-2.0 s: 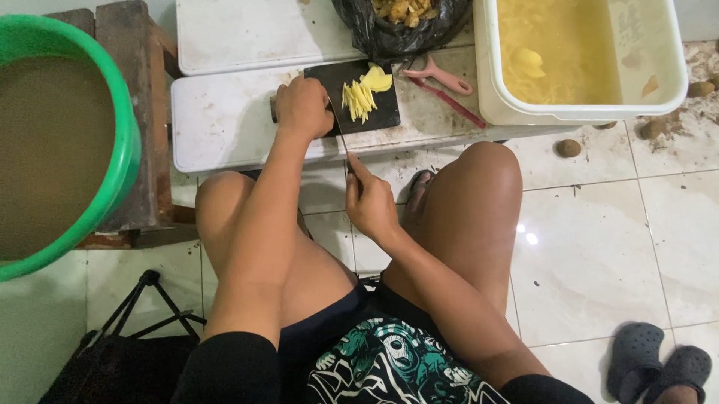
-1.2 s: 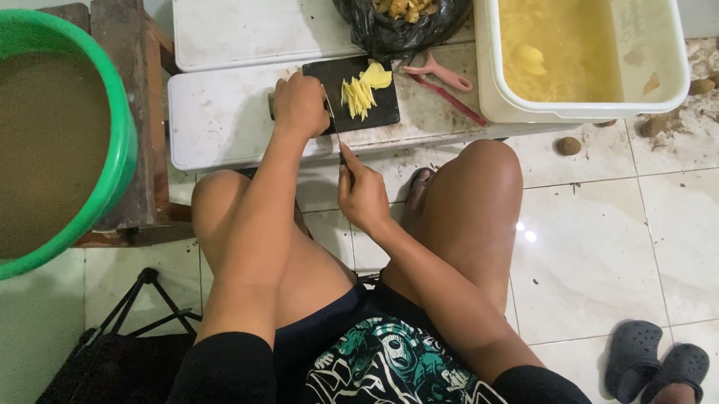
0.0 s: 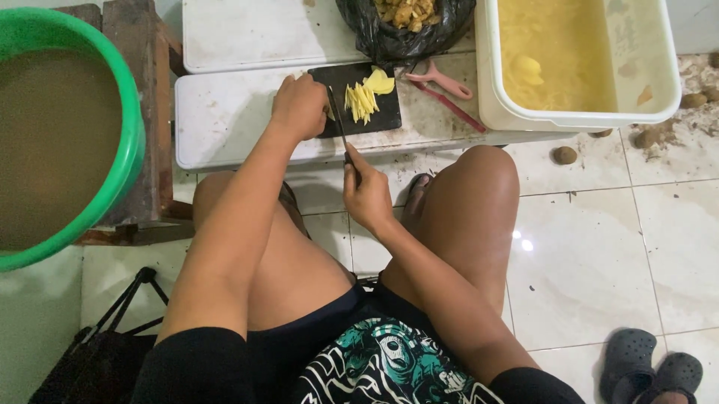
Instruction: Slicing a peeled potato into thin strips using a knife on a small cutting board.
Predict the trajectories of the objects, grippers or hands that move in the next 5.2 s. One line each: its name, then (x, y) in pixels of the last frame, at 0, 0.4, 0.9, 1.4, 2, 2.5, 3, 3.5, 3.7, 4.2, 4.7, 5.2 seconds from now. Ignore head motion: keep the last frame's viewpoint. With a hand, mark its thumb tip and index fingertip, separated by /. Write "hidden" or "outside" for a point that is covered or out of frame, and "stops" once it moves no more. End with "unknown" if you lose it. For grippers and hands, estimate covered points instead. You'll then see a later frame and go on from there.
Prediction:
kitchen knife with dark handle: (343, 137) (339, 140) (338, 139) (344, 145) (338, 140) (338, 139) (340, 146) (336, 135) (339, 140) (342, 142) (357, 145) (341, 141)
right hand: (350, 168)/(348, 143) (346, 169)/(344, 143) (345, 168)/(344, 141) (353, 181)/(352, 155) (345, 171)/(344, 145) (346, 169)/(345, 144) (349, 181)/(347, 155) (344, 164)/(341, 137) (347, 172)/(345, 144) (350, 172)/(349, 150) (368, 180)/(368, 155) (352, 172)/(349, 148)

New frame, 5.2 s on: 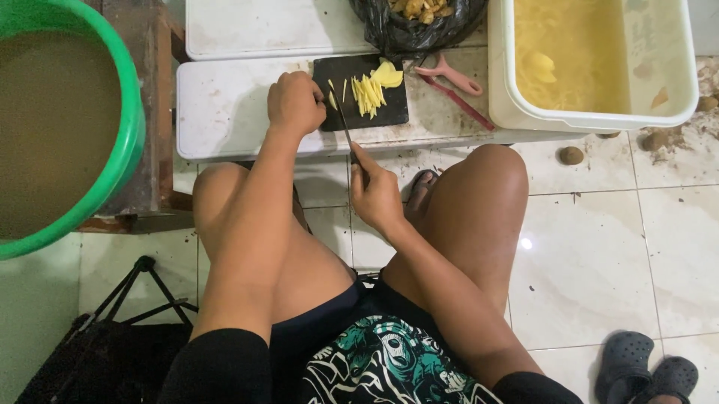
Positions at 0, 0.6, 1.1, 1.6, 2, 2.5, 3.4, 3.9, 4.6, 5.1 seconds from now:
kitchen knife with dark handle: (347, 135) (343, 135) (345, 136) (352, 140) (353, 137) (365, 133) (416, 123) (439, 107) (430, 107) (347, 133)
thin potato slice: hidden hidden hidden hidden hidden hidden (386, 73) (389, 72) (339, 43) (317, 89)
left hand: (312, 103)/(315, 113) (315, 101)/(317, 110) (318, 99)/(319, 108) (319, 94)/(324, 103) (315, 84)/(322, 87) (336, 101)/(345, 98) (353, 72)/(357, 68) (380, 79)/(380, 68) (345, 48)/(345, 50) (308, 90)/(310, 85)
right hand: (357, 167)/(355, 142) (352, 168)/(351, 142) (354, 168)/(350, 143) (367, 180)/(364, 154) (366, 174)/(362, 148) (378, 171)/(369, 146) (427, 149)/(418, 124) (447, 132)/(447, 105) (426, 140)/(431, 112) (358, 160)/(356, 138)

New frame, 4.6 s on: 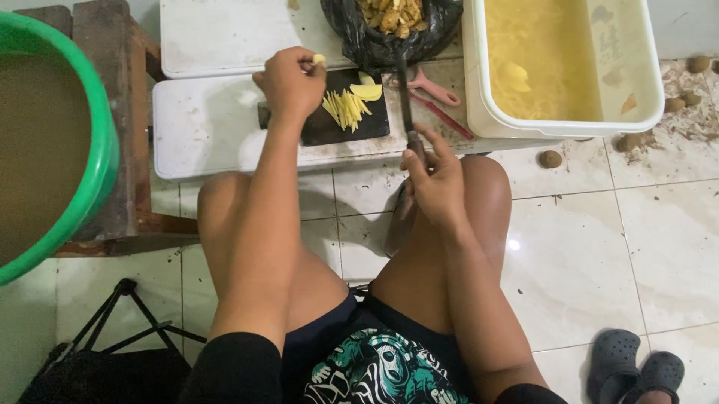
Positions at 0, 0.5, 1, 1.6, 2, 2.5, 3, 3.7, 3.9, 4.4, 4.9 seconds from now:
kitchen knife with dark handle: (409, 121) (329, 147) (349, 140) (342, 140) (342, 145) (336, 143) (336, 143) (354, 148) (345, 148) (335, 145) (349, 150)
thin potato slice: (318, 59) (297, 105) (306, 112) (310, 105) (319, 112) (322, 116) stops
left hand: (324, 64)/(324, 66) (289, 105)/(291, 101) (295, 108)/(295, 112) (294, 107)/(300, 109) (306, 114)/(310, 114) (311, 111)/(315, 116) (313, 114)/(316, 117) (313, 118)/(318, 118) stops
right hand: (406, 153)/(411, 126) (341, 175)/(338, 153) (356, 169)/(355, 146) (352, 169)/(353, 146) (349, 171)/(350, 147) (346, 174)/(341, 147) (346, 174)/(338, 150) (362, 188)/(358, 162) (353, 183)/(347, 158) (345, 179)/(339, 153) (360, 184)/(354, 159)

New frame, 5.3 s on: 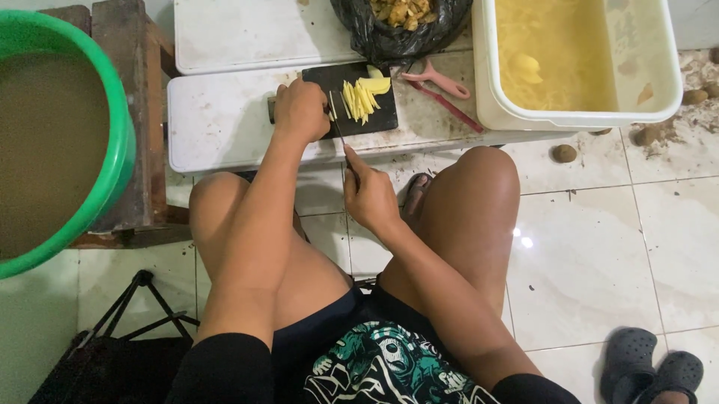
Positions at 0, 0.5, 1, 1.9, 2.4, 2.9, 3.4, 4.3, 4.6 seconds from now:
left hand: (319, 113)/(322, 118) (320, 112)/(320, 120) (319, 113)/(325, 123) (317, 115)/(313, 121) (322, 114)/(314, 121) (311, 110)/(309, 121) (313, 112)/(310, 116) (309, 111)/(316, 123) (301, 96)/(308, 103)

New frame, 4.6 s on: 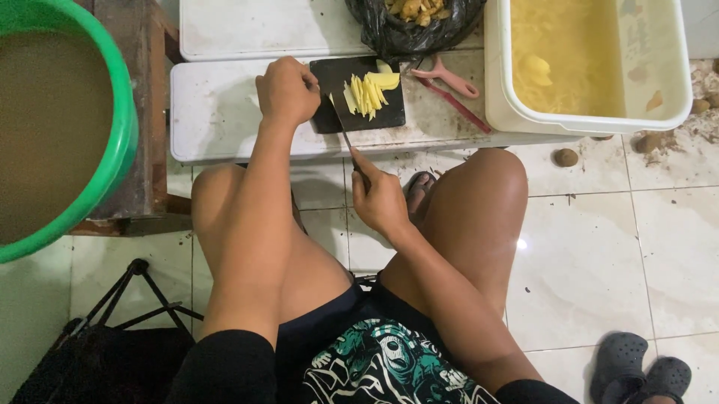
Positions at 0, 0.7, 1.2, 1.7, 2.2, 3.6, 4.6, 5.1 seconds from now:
kitchen knife with dark handle: (347, 140) (397, 113) (420, 105) (417, 106) (418, 104) (349, 132) (347, 131) (360, 143)
thin potato slice: (385, 81) (385, 81) (396, 79) (395, 77) (394, 66) (335, 104) stops
left hand: (309, 88)/(316, 96) (363, 82)/(362, 73) (385, 92)/(385, 88) (381, 91)/(393, 77) (390, 68)/(391, 71) (323, 107)/(326, 108) stops
right hand: (358, 175)/(355, 146) (399, 146)/(403, 116) (423, 138)/(426, 106) (419, 138)/(423, 108) (420, 138)/(425, 108) (357, 165)/(353, 137) (354, 163)/(350, 137) (367, 181)/(364, 155)

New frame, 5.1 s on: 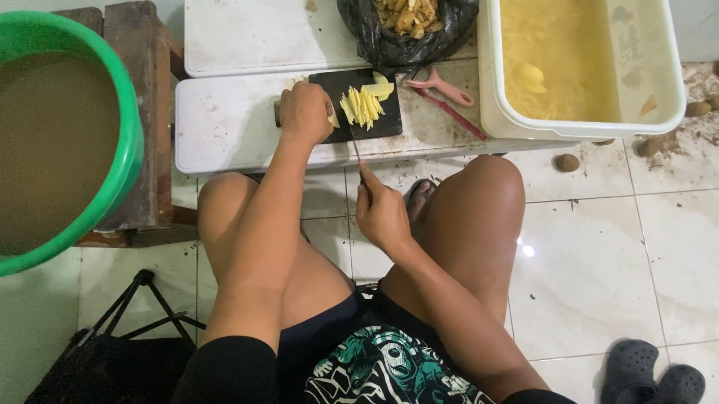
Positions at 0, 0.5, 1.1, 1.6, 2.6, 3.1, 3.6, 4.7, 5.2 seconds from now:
kitchen knife with dark handle: (356, 151) (342, 143) (342, 142) (354, 152) (340, 141) (350, 144) (339, 144) stops
right hand: (364, 189)/(361, 163) (351, 177)/(348, 151) (352, 174)/(348, 150) (362, 190)/(361, 164) (349, 176)/(346, 151) (359, 178)/(356, 152) (348, 179)/(345, 155) (347, 179)/(343, 152) (348, 176)/(345, 148)

